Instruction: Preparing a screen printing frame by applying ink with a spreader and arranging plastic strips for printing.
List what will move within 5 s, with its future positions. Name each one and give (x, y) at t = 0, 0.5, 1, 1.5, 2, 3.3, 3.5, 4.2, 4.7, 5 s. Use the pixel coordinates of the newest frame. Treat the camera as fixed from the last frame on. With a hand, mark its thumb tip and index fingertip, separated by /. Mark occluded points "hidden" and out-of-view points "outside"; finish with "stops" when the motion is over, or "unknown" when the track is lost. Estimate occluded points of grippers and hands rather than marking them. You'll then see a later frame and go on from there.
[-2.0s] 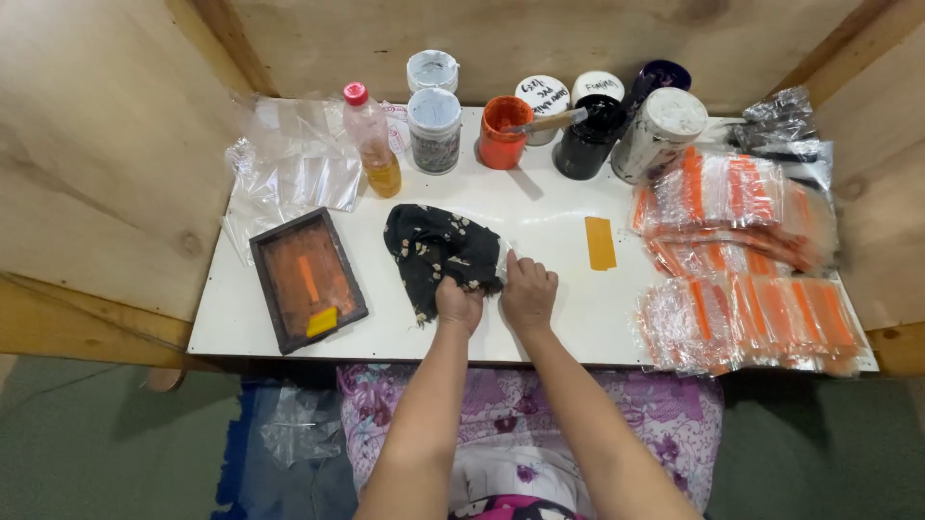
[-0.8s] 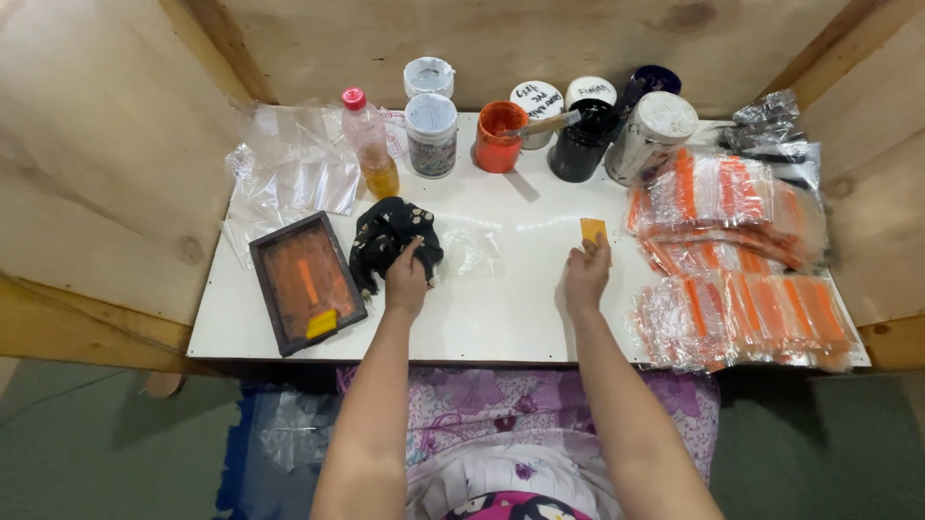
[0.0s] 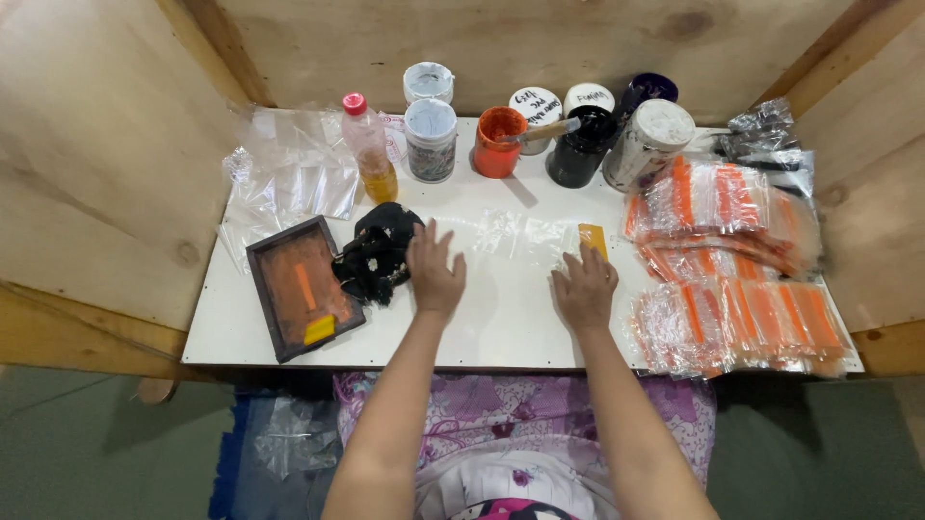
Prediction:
left hand: (459, 257)/(451, 234) (499, 249)/(484, 234) (486, 233)/(484, 230) (505, 274)/(490, 248) (484, 283)/(457, 261) (447, 234)/(446, 223) (444, 234)/(444, 234) (444, 218)/(449, 222) (446, 247)/(451, 250) (462, 278)/(452, 260)
right hand: (555, 270)/(565, 258) (546, 272)/(554, 264) (547, 271)/(554, 264) (554, 272)/(568, 258) (554, 272)/(566, 265) (560, 237)/(566, 222) (559, 240)/(564, 237) (575, 234)/(576, 233) (583, 258)/(577, 259) (585, 280)/(581, 266)

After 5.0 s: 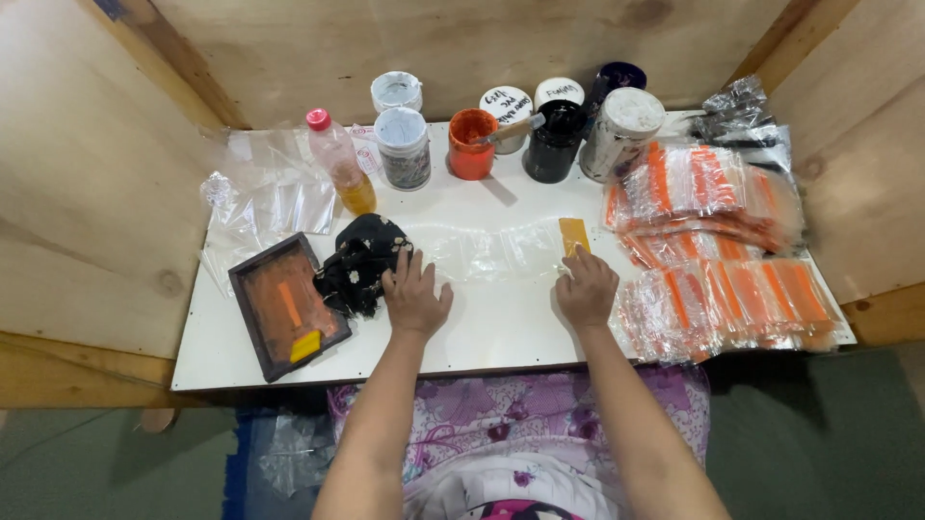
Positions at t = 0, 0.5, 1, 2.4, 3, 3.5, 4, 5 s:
black floral cloth: (361, 263) (361, 263) (351, 265) (341, 258) stops
left hand: (444, 285)/(433, 268) (456, 295)/(435, 286) (401, 273)/(391, 259) (457, 298)/(432, 286) (456, 298)/(432, 285) (438, 270)/(419, 254) (432, 271)/(413, 260) (415, 270)/(410, 263)
right hand: (569, 277)/(564, 263) (531, 281)/(552, 267) (535, 280)/(554, 267) (539, 283)/(554, 273) (540, 282)/(560, 270) (535, 258)/(556, 237) (529, 261)/(551, 244) (550, 260)/(554, 252)

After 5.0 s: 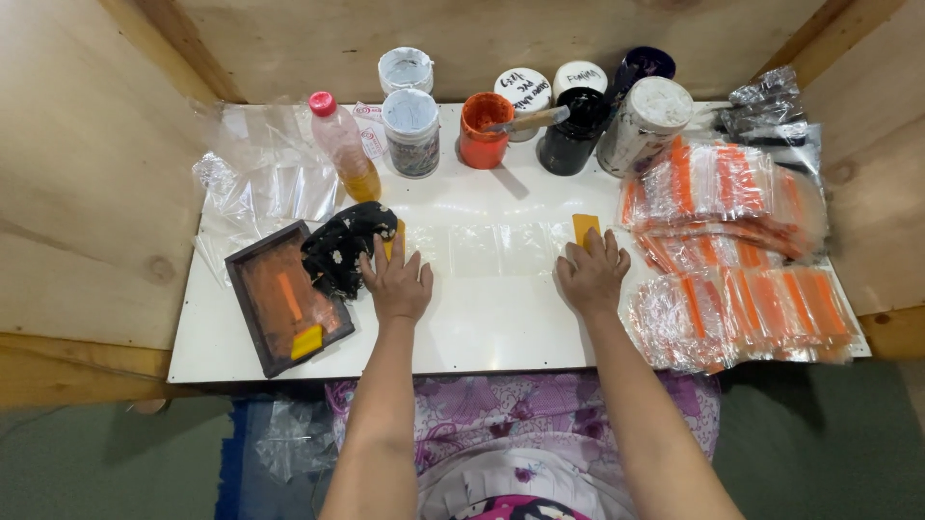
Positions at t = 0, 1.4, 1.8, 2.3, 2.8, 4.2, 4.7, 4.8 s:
screen printing frame: (289, 296) (289, 296) (289, 296) (289, 296) (288, 295) (488, 246) (565, 237) (566, 236)
yellow ink spreader: (306, 341) (306, 341) (306, 341) (306, 341) hidden (497, 296) (568, 283) (571, 285)
left hand: (424, 265)/(419, 257) (433, 264)/(419, 258) (435, 262)/(410, 238) (433, 265)/(415, 250) (301, 290)/(283, 284) (462, 282)/(445, 267) (533, 296)/(514, 256) (535, 297)/(520, 258)
right hand: (565, 259)/(569, 250) (570, 261)/(568, 251) (562, 258)/(580, 231) (562, 258)/(580, 239) (440, 296)/(446, 269) (540, 291)/(540, 277) (613, 289)/(614, 277) (616, 289)/(616, 277)

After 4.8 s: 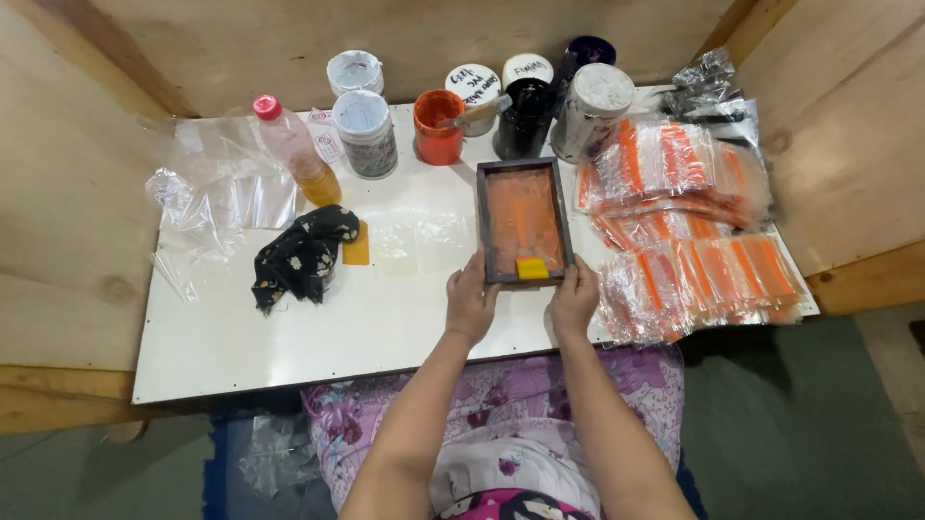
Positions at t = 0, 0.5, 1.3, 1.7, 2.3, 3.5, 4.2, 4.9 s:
screen printing frame: (523, 222) (531, 232) (531, 234) stops
yellow ink spreader: (532, 269) (540, 273) (539, 277) (540, 279) (542, 280) (557, 261) (522, 273) (542, 221)
left hand: (498, 284)/(480, 247) (507, 289)/(508, 273) (507, 291)/(508, 284) (507, 295)/(502, 281) (502, 271)/(493, 245) (506, 299)/(499, 254) (493, 292)/(498, 253) (511, 298)/(499, 254)
right hand: (574, 269)/(574, 258) (573, 274)/(583, 259) (566, 284)/(568, 262) (569, 285)/(568, 266) (549, 294)/(553, 278) (564, 269)/(565, 261) (527, 284)/(529, 288) (550, 226)/(552, 219)

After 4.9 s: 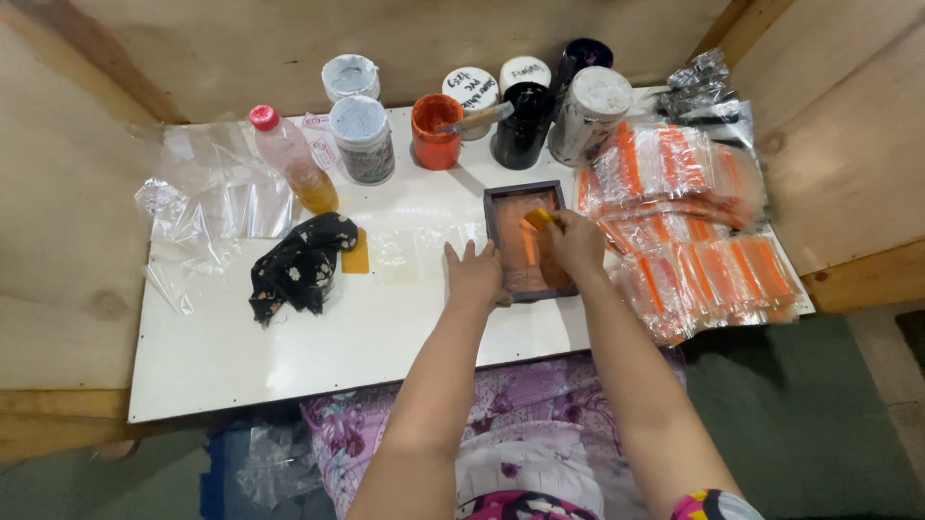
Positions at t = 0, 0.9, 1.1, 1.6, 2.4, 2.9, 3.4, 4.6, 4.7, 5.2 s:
yellow ink spreader: (539, 220) (529, 248) (531, 264) (532, 209) (525, 231) (533, 277) (536, 253) (522, 209) (522, 214) (533, 272)
left hand: (510, 298)/(497, 254) (503, 293)/(499, 253) (493, 286)/(500, 253) (491, 281)/(501, 253) (497, 288)/(499, 254) (489, 287)/(499, 254) (503, 296)/(500, 253) (496, 286)/(499, 253) stops
right hand: (548, 224)/(549, 217) (541, 265)/(536, 264) (547, 276)/(541, 277) (550, 209)/(549, 217) (541, 235)/(540, 235) (548, 282)/(549, 285) (544, 255)/(536, 246) (534, 207)/(529, 205) (536, 215)/(532, 216) (547, 275)/(541, 270)

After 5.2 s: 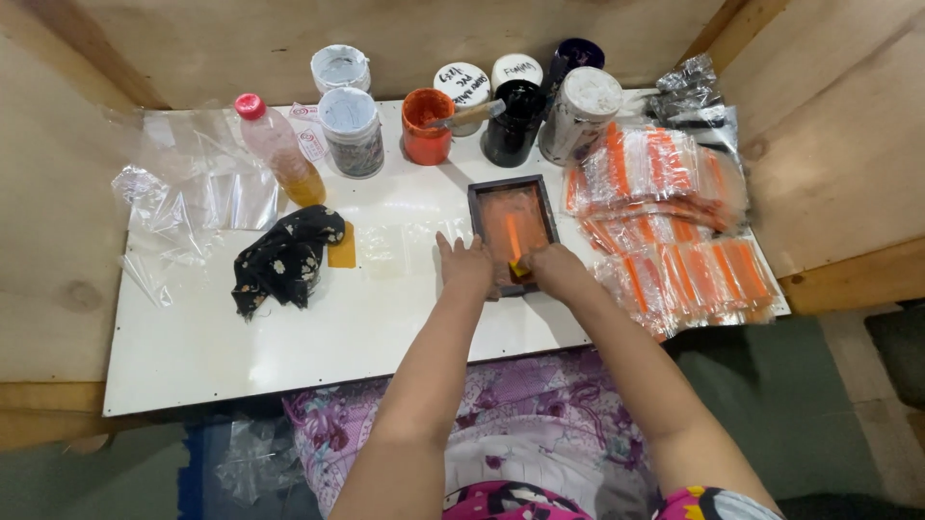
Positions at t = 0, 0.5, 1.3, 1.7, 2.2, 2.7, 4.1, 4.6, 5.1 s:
yellow ink spreader: (519, 270) (527, 276) (526, 278) (525, 278) (520, 209) (491, 198) (525, 241) (522, 210) (528, 268)
left hand: (478, 280)/(486, 247) (477, 275)/(453, 250) (434, 272)/(406, 259) (508, 288)/(496, 263) (501, 288)/(489, 267) stops
right hand: (533, 274)/(527, 269) (536, 287)/(532, 276) (532, 292)/(528, 278) (530, 289)/(528, 278) (523, 211)/(520, 205) (496, 196)/(494, 203) (532, 241)/(531, 240) (536, 209)/(536, 215) (548, 276)/(546, 280)

